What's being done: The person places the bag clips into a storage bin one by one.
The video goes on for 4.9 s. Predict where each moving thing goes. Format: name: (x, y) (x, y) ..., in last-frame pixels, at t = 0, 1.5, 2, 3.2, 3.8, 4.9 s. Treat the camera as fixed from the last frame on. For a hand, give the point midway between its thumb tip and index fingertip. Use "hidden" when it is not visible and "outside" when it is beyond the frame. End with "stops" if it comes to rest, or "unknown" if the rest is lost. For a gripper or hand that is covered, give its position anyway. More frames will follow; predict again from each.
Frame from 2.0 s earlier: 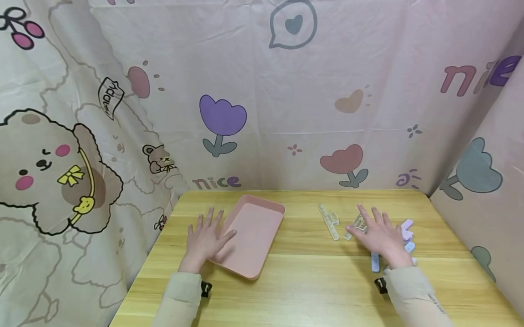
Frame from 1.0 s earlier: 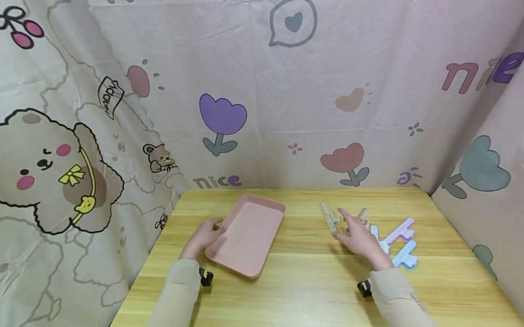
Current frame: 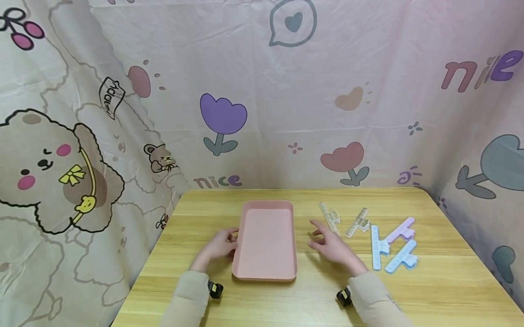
pink plastic tray: (266, 241) (284, 240) stops
left hand: (232, 238) (250, 237) stops
right hand: (306, 233) (309, 241) (322, 227) (334, 214) (328, 218) (327, 222)

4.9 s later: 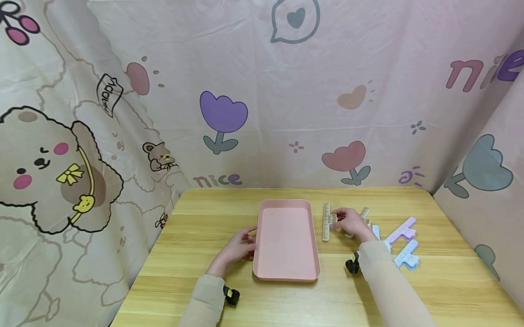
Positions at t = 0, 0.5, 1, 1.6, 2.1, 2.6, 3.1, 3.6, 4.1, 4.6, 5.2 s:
clear bag clip: (327, 222) (329, 219) (325, 216) (307, 215) (289, 214) (277, 218) (273, 225) (268, 227) stops
right hand: (328, 222) (329, 219) (326, 215) (307, 212) (287, 211) (275, 216) (271, 223) (265, 226) (266, 224) (278, 225) (319, 224)

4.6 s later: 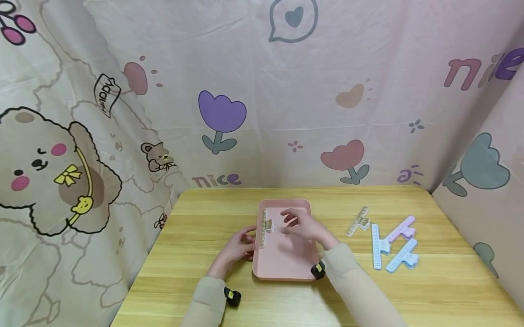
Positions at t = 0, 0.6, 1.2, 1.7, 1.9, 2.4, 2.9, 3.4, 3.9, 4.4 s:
clear bag clip: (359, 221) (359, 221) (359, 221) (358, 221) (357, 221) (349, 220) stops
right hand: (277, 224) (318, 223) (356, 217) (360, 217) (359, 218) (355, 220) (354, 223) (353, 225) (351, 224) (349, 223)

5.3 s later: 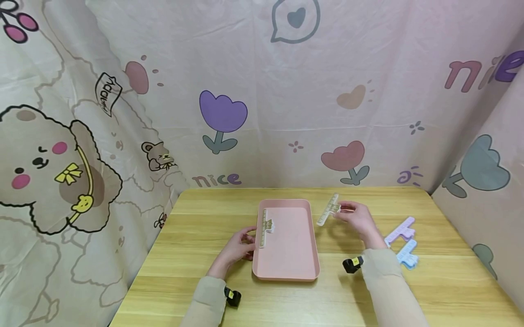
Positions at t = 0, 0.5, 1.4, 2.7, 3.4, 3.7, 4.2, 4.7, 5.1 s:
clear bag clip: (329, 210) (309, 210) (286, 217) (277, 226) stops
right hand: (333, 210) (312, 210) (286, 216) (278, 225) (278, 220) (285, 218) (310, 228) (350, 235) (375, 237)

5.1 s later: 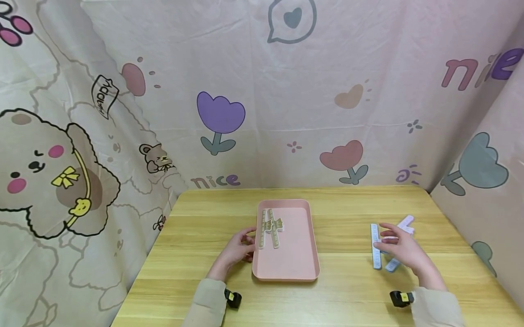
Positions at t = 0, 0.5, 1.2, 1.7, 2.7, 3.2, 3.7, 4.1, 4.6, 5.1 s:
light blue bag clip: (377, 246) (377, 246) (362, 249) (354, 246) (354, 245) (350, 240) (337, 231) (321, 224) (301, 231) (284, 242)
right hand: (375, 236) (379, 243) (369, 247) (358, 247) (358, 248) (354, 243) (339, 232) (323, 226) (303, 232) (284, 245)

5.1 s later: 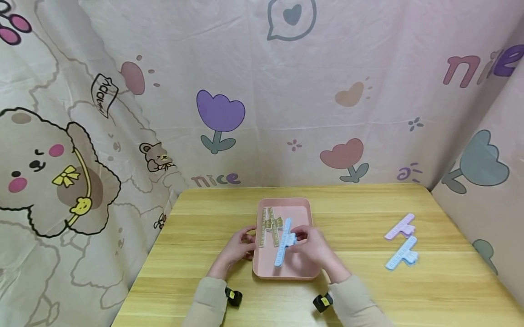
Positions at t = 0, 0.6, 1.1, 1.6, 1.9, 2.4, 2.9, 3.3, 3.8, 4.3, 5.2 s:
light blue bag clip: (284, 241) (272, 251) stops
right hand: (285, 243) (271, 254) (269, 257) (269, 254) (275, 254) (309, 238) (357, 228) (394, 231) (409, 238) (407, 248) (401, 257)

